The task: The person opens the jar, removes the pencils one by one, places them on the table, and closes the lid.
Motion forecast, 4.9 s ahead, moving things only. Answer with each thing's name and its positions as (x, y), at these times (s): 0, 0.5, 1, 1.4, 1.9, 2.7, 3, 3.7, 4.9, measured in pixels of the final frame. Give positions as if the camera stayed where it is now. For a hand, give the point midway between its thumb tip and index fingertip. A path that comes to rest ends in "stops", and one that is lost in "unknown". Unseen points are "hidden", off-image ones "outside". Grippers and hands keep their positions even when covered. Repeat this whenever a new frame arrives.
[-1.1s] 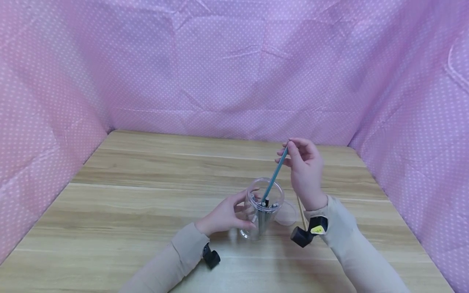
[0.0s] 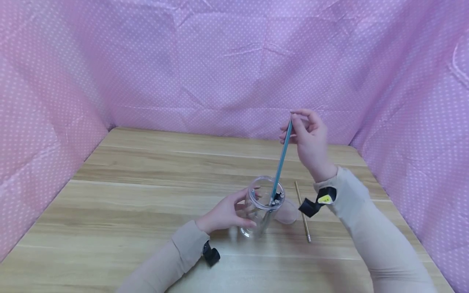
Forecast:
blue pencil: (281, 161) (304, 140) (321, 164) (327, 188) (320, 202) (316, 207) (313, 207) (309, 207) (309, 209)
right hand: (290, 113) (313, 86) (319, 125) (319, 153) (317, 169) (312, 179) (305, 180) (300, 182) (299, 185)

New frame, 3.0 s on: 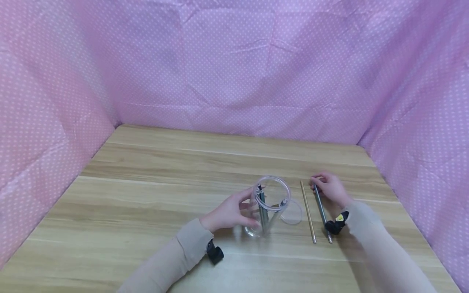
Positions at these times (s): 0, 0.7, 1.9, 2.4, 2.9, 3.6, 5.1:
blue pencil: (322, 212) (319, 212) (317, 213) (317, 213) (320, 223) stops
right hand: (312, 180) (306, 182) (304, 185) (305, 184) (304, 176) (290, 166) (261, 204)

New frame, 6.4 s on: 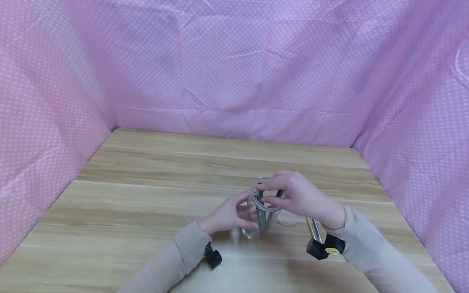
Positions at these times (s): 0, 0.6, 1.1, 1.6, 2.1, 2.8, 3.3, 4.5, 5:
blue pencil: hidden (262, 211) (267, 198) (269, 183) (268, 182) (276, 172) (300, 152) (329, 184) (328, 195)
right hand: (259, 196) (259, 197) (266, 174) (273, 154) (270, 150) (281, 134) (307, 106) (322, 148) (322, 164)

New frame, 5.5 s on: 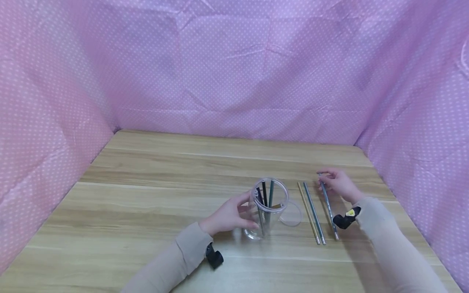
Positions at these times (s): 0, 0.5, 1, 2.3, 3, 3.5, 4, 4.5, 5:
blue pencil: (329, 206) (334, 215) (318, 207) (312, 208) (345, 225) stops
right hand: (318, 176) (315, 184) (310, 186) (307, 186) (318, 180) (305, 175) (289, 168) (282, 174) (275, 184)

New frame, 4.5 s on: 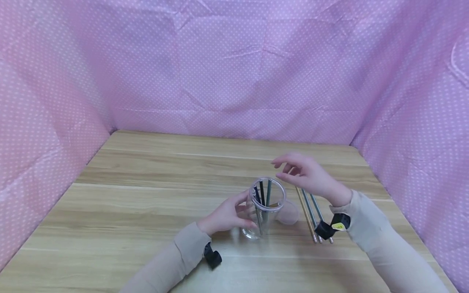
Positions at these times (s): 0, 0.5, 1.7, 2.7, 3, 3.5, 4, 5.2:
black pencil: (263, 204) (263, 204) (263, 204) (264, 208) (264, 204) (269, 187) (275, 182) (290, 166)
right hand: (274, 171) (266, 180) (264, 192) (262, 193) (264, 182) (275, 157) (282, 143) (305, 126)

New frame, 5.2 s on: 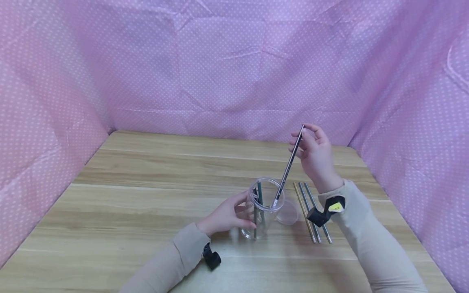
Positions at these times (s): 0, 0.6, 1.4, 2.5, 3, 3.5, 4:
black pencil: (289, 166) (303, 159) (308, 180) (318, 198) (320, 207) (324, 209) (323, 210)
left hand: (257, 209) (258, 210) (250, 203) (238, 191) (242, 197) (253, 205) (253, 205)
right hand: (303, 127) (320, 121) (306, 142) (312, 167) (310, 179) (310, 182) (309, 184)

